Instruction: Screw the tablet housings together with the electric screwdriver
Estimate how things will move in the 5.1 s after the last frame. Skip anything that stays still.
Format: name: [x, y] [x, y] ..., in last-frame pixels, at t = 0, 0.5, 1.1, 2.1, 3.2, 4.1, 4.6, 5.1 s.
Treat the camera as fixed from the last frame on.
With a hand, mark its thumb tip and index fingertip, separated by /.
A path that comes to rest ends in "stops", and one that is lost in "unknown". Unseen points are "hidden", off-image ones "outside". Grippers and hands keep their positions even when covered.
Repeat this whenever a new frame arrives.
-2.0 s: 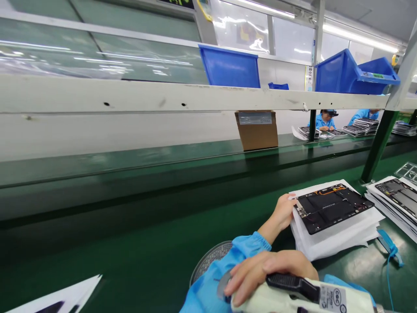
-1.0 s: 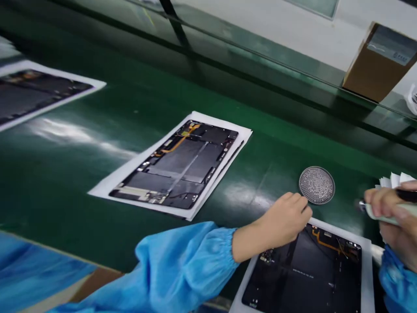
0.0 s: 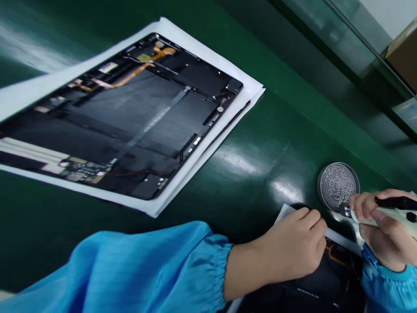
white electric screwdriver: [393, 217] outside outside [407, 284] [394, 271] [395, 274] [408, 273] [412, 218]
black tablet housing on white sheet: [309, 287] [309, 289] [306, 295] [308, 296] [308, 295] [310, 298] [311, 295] [311, 290]
left hand: [320, 238]/[313, 242] [321, 236]/[315, 243] [329, 243]/[321, 243] [326, 253]/[328, 243] [324, 260]/[328, 245] [327, 258]/[324, 248] [326, 269]/[331, 242] [326, 275]/[331, 244]
right hand: [375, 211]/[386, 200] outside [393, 280]/[408, 267] [388, 277]/[405, 266] [381, 270]/[393, 254] [373, 267]/[389, 265] [394, 270]/[410, 254] [389, 212]/[403, 199]

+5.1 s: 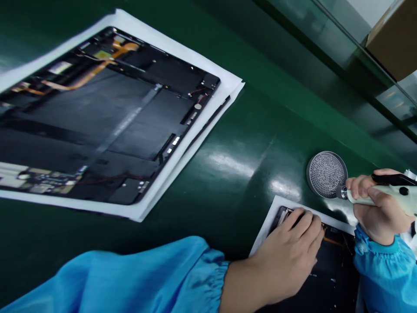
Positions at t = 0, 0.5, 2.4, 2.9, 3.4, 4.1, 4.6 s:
white electric screwdriver: [390, 193] [385, 190] [394, 251] hidden hidden outside outside
black tablet housing on white sheet: [308, 271] [308, 272] [304, 275] [306, 265] [305, 265] [305, 259] [308, 239]
left hand: [321, 256]/[323, 229] [320, 255]/[322, 228] [311, 237]/[313, 229] [307, 219]/[308, 220] [305, 217]/[307, 217] [303, 219]/[308, 220] [300, 212]/[302, 216]
right hand: [371, 190]/[381, 177] [365, 187]/[374, 176] [373, 239]/[384, 224] unknown

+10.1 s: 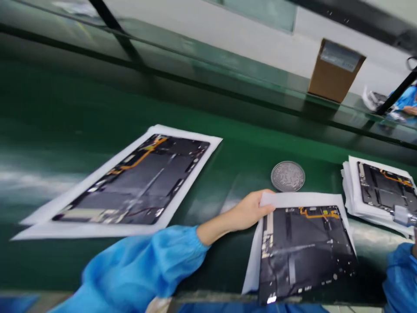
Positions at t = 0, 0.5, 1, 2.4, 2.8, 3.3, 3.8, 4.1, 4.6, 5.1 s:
white electric screwdriver: hidden hidden [305, 162] [291, 163] [301, 178] [299, 177] [295, 178] [294, 178] [293, 178] [290, 180]
black tablet housing on white sheet: [306, 248] [305, 246] [288, 237] [274, 232] [282, 237] stops
left hand: [274, 207]/[275, 202] [276, 211]/[276, 213] [267, 208]/[267, 210] [269, 207]/[271, 211] [283, 204]/[282, 209] [286, 204]/[286, 208] [287, 213]/[284, 216] [286, 214]/[285, 215] [290, 219]/[288, 210] [291, 225]/[288, 211]

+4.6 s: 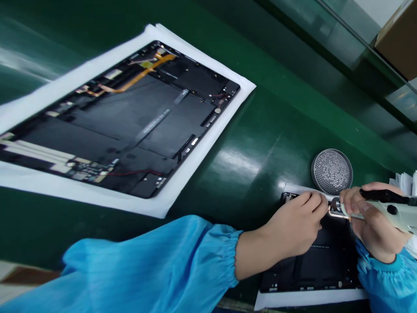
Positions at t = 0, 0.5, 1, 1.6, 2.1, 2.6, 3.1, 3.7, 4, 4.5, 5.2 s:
white electric screwdriver: [384, 210] [379, 209] [385, 212] [382, 208] [386, 209] [386, 209] [382, 208] [380, 209] [380, 210] [387, 209] [387, 180]
left hand: [323, 225]/[321, 210] [324, 232]/[321, 212] [323, 233]/[323, 208] [326, 228]/[319, 211] [323, 218]/[324, 206] [323, 221]/[319, 215] [322, 224]/[319, 215] [324, 226]/[322, 212] [324, 225]/[320, 213] [327, 229]/[326, 205] [328, 232]/[325, 208]
right hand: [361, 203]/[370, 191] [357, 203]/[366, 196] [368, 210]/[378, 194] [365, 207]/[374, 194] [369, 207]/[381, 193] [368, 208]/[379, 193] [365, 204]/[375, 191] [364, 204]/[373, 192] [360, 206]/[370, 197] [368, 204]/[378, 189] [369, 175]/[378, 164]

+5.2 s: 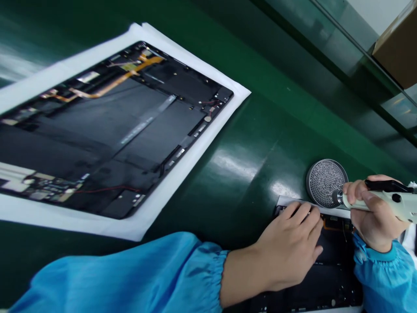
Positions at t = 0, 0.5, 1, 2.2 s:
white electric screwdriver: [384, 199] [379, 199] [378, 199] [371, 228]
right hand: [366, 192]/[375, 182] [359, 192]/[367, 186] [360, 192]/[370, 184] [352, 223]/[360, 212]

